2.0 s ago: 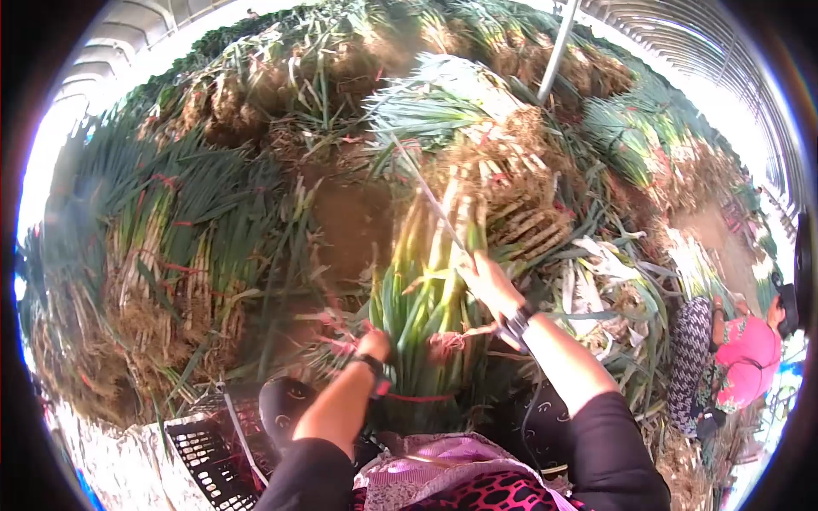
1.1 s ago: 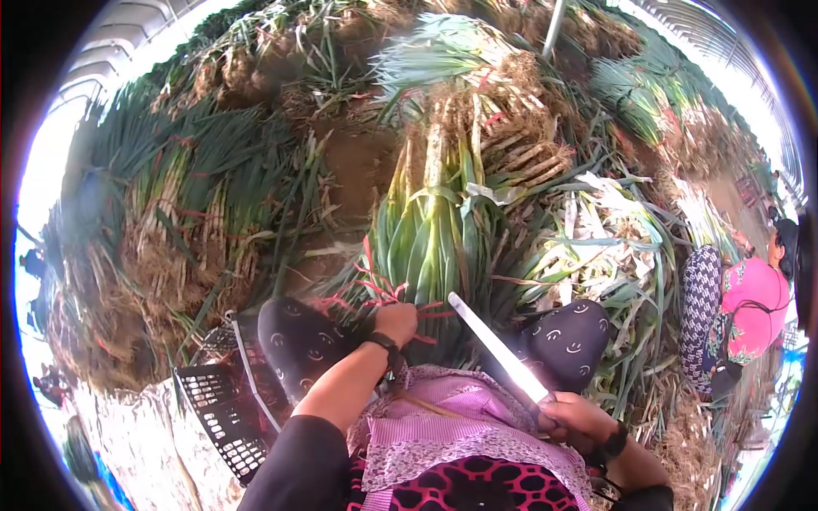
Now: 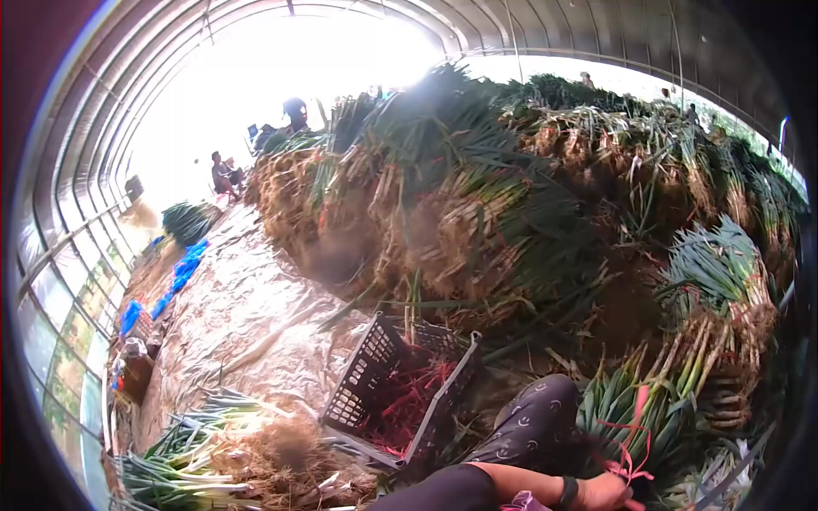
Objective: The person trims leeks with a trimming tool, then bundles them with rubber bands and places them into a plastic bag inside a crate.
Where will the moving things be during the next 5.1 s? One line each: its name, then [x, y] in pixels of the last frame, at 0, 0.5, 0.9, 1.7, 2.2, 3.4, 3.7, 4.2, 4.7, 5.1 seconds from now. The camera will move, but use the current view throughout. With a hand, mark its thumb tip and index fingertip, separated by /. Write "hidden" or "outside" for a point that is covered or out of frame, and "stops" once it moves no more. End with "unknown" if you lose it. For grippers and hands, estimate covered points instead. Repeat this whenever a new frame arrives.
long knife: [731, 478] [781, 356] [698, 321] [662, 260] [666, 281] hidden hidden hidden hidden hidden
bunch of red plastic ties: [628, 470] [720, 429] [704, 370] [643, 361] [306, 307] hidden hidden hidden hidden hidden
left hand: [620, 510]/[632, 499] [721, 433]/[715, 437] [713, 370]/[705, 392] [636, 386]/[642, 387] [304, 301]/[312, 304] [366, 445]/[362, 448] [407, 434]/[404, 434] [474, 392]/[473, 382] [579, 503]/[579, 501] [541, 487]/[536, 485]
right hand: [658, 500]/[655, 496] [726, 425]/[720, 419] [662, 429]/[660, 421] [657, 378]/[657, 354] [648, 357]/[647, 346] [666, 410]/[666, 397] [725, 478]/[727, 470] outside outside [560, 497]/[553, 495]

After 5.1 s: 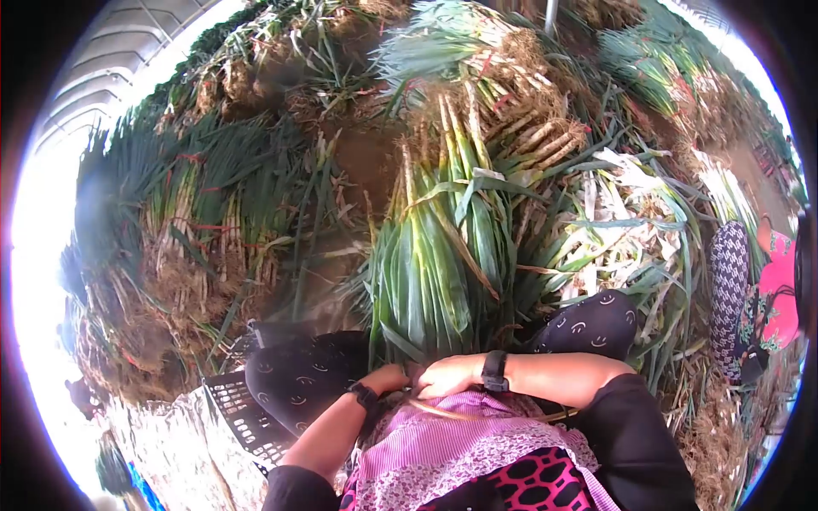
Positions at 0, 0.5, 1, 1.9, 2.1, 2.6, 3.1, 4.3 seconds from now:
bundle of untrimmed leeks: [441, 243] [441, 243] [437, 218] [455, 216] [460, 212] [471, 211] [445, 201] [439, 225]
metal trimming gun with hose: hidden hidden hidden hidden [123, 251] [447, 193] [470, 245] [494, 243]
left hand: [420, 381]/[417, 379] [421, 376]/[430, 381] [430, 373]/[438, 376] [251, 380]/[256, 360] [133, 405]/[131, 368] [445, 226]/[453, 224] [481, 283]/[478, 269] [472, 298]/[458, 279]
right hand: [423, 395]/[424, 391] [360, 311]/[364, 299] [360, 287]/[362, 270] [438, 266]/[416, 237] [439, 288]/[436, 272] [467, 317]/[456, 300] [461, 223]/[478, 195] [509, 264]/[484, 262]

